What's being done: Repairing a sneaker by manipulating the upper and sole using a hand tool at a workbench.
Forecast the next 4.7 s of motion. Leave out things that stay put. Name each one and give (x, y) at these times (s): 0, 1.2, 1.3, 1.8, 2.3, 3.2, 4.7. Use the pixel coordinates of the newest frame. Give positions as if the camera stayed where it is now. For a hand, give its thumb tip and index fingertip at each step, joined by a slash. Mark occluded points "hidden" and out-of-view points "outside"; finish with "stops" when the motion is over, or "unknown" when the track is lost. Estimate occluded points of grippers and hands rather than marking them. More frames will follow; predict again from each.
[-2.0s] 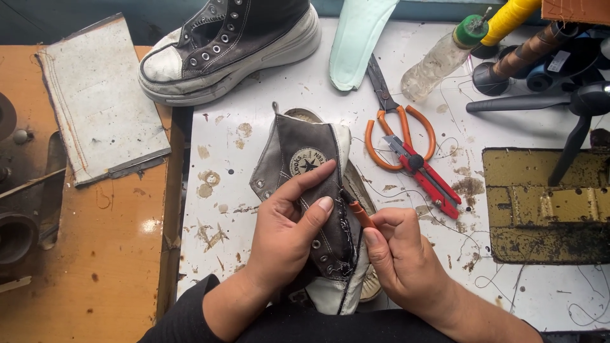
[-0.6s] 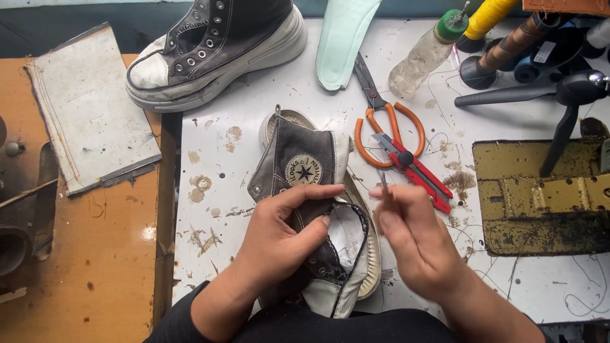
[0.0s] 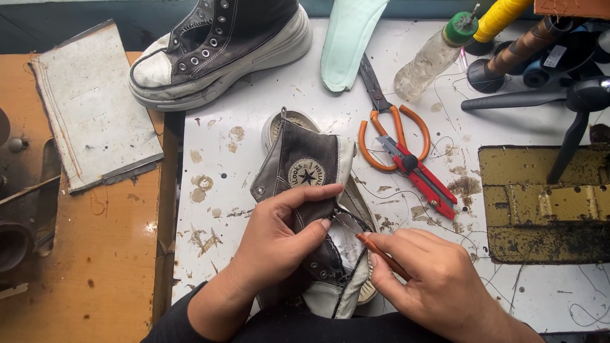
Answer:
dark grey canvas sneaker upper without sole: (313, 212) (337, 238) (341, 232) (326, 224) (323, 220) (316, 214) (356, 243)
orange-handled seam ripper: (379, 252) (417, 207) (461, 185) (381, 237) (393, 212) (367, 243) (460, 214)
left hand: (324, 222)/(341, 188) (358, 252)/(368, 209) (366, 256)/(377, 213) (351, 237)/(359, 197) (329, 235)/(350, 202) (328, 231)/(339, 185) (365, 272)/(386, 236)
right hand: (371, 255)/(364, 241) (406, 222)/(396, 213) (437, 202)/(435, 200) (365, 236)/(378, 238) (375, 218)/(388, 219) (362, 250)/(368, 249) (470, 195)/(463, 191)

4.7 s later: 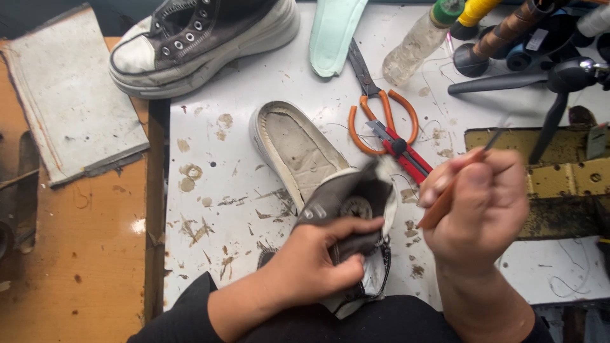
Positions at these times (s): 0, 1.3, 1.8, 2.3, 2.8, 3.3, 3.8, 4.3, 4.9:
dark grey canvas sneaker upper without sole: (348, 229) (314, 205) (312, 204) (312, 205) (319, 208) (343, 231) (328, 216) (327, 211) (317, 209)
orange-handled seam ripper: (448, 195) (404, 198) (361, 228) (359, 229) (360, 225) (414, 229) (377, 228) (426, 224) (386, 214)
left hand: (358, 256)/(378, 221) (326, 211)/(328, 181) (324, 213)/(320, 172) (325, 217)/(318, 173) (337, 226)/(333, 186) (353, 252)/(374, 230) (354, 232)/(341, 204) (332, 233)/(312, 226) (335, 221)/(325, 199)
right hand: (458, 177)/(451, 173) (402, 211)/(400, 203) (355, 235)/(363, 234) (355, 234)/(362, 236) (355, 232)/(364, 232) (423, 207)/(424, 206) (357, 231)/(372, 228) (377, 224)/(398, 238) (362, 216)/(368, 217)

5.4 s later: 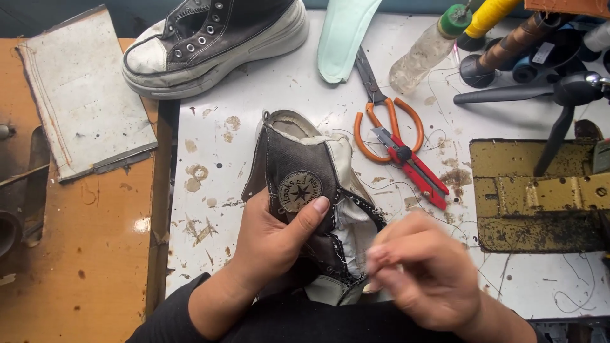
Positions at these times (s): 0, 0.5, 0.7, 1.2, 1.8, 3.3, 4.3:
dark grey canvas sneaker upper without sole: (310, 208) (308, 211) (307, 210) (308, 210) (346, 224) (306, 206) (305, 214)
orange-handled seam ripper: (374, 271) (357, 232) (357, 231) (355, 227) (500, 184) (366, 237) (358, 224)
left hand: (321, 202)/(317, 201) (317, 206)/(322, 205) (317, 208)/(321, 213) (318, 209)/(323, 213) (362, 255)/(364, 242) (319, 207)/(332, 211) (321, 217)/(340, 207)
right hand: (386, 257)/(382, 246) (354, 235)/(362, 236) (352, 234)/(359, 235) (350, 233)/(353, 228) (483, 207)/(471, 197) (374, 243)/(371, 227) (354, 231)/(359, 229)

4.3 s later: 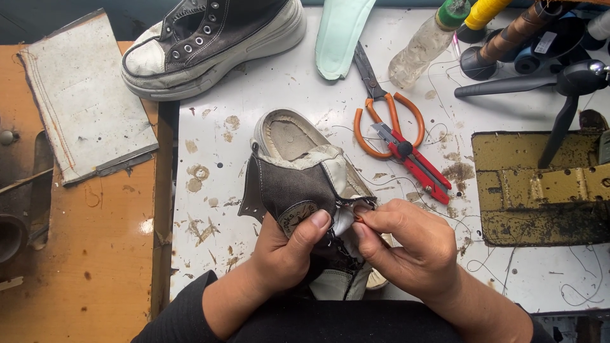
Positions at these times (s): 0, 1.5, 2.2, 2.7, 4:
dark grey canvas sneaker upper without sole: (307, 210) (336, 251) (296, 215) (296, 219) (327, 221)
orange-handled seam ripper: (359, 218) (419, 269) (364, 238) (360, 238) (377, 248)
left hand: (323, 213)/(342, 202) (347, 292)/(340, 285) (320, 232)/(330, 218) (325, 238)/(339, 229) (352, 291)/(363, 238)
right hand: (356, 225)/(361, 224) (389, 289)/(398, 287) (361, 245)/(363, 230) (357, 243)/(361, 228) (358, 246)/(378, 251)

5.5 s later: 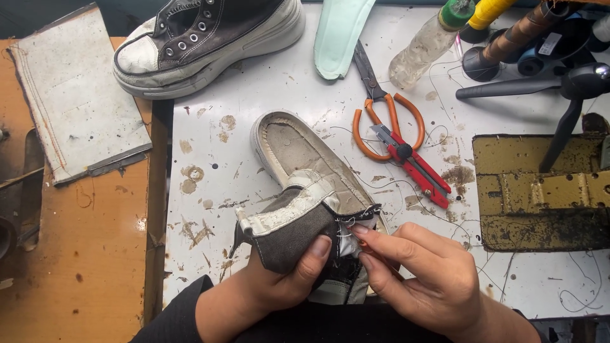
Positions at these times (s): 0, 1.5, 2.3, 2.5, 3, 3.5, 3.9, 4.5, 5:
dark grey canvas sneaker upper without sole: (300, 227) (298, 231) (297, 232) (297, 229) (298, 232) (297, 235) (322, 235) (317, 223) (336, 208)
orange-handled seam ripper: (366, 247) (362, 238) (385, 256) (385, 256) (386, 260) (371, 247) (507, 203) (403, 196) (489, 157)
left hand: (324, 239)/(335, 231) (327, 245)/(336, 234) (322, 246)/(331, 234) (321, 244)/(329, 233) (320, 248)/(329, 234) (332, 255)/(330, 250) (364, 278)/(365, 263) (352, 236)/(362, 212) (349, 212)/(353, 195)
right hand: (364, 256)/(363, 231) (365, 250)/(361, 229) (365, 250)/(367, 234) (366, 251)/(367, 235) (367, 253)/(369, 241) (365, 252)/(371, 240) (489, 219)/(494, 211) (365, 201)/(363, 203) (420, 150)/(411, 161)

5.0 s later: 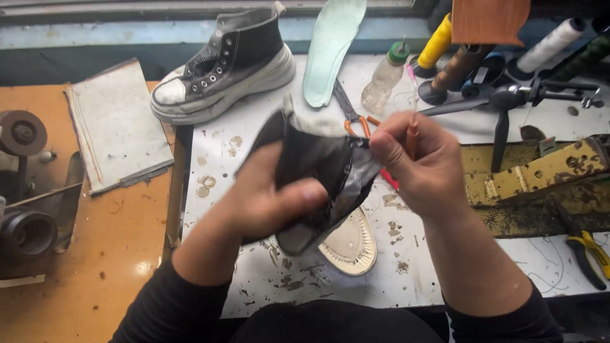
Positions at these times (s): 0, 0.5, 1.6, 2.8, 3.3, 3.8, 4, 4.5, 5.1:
dark grey canvas sneaker upper without sole: (315, 176) (323, 138) (293, 112) (357, 139) (330, 126) (323, 154) (325, 152) (296, 113) (289, 125)
orange-handled seam ripper: (412, 136) (410, 133) (364, 153) (537, 158) (396, 151) (419, 151) (414, 141) (401, 163) (365, 156)
left hand: (319, 164)/(325, 165) (328, 129)/(327, 143) (313, 121)/(335, 108) (379, 174)/(368, 168) (343, 148)/(356, 148) (343, 173)/(340, 186) (344, 174)/(342, 186) (317, 114)/(321, 141) (319, 142)/(343, 113)
right hand: (368, 135)/(366, 146) (375, 130)/(376, 147) (361, 150)/(367, 155) (517, 142)/(521, 148) (361, 164)/(389, 157) (374, 176)/(394, 184) (383, 168)/(396, 177) (396, 167)/(409, 149) (366, 161)/(370, 154)

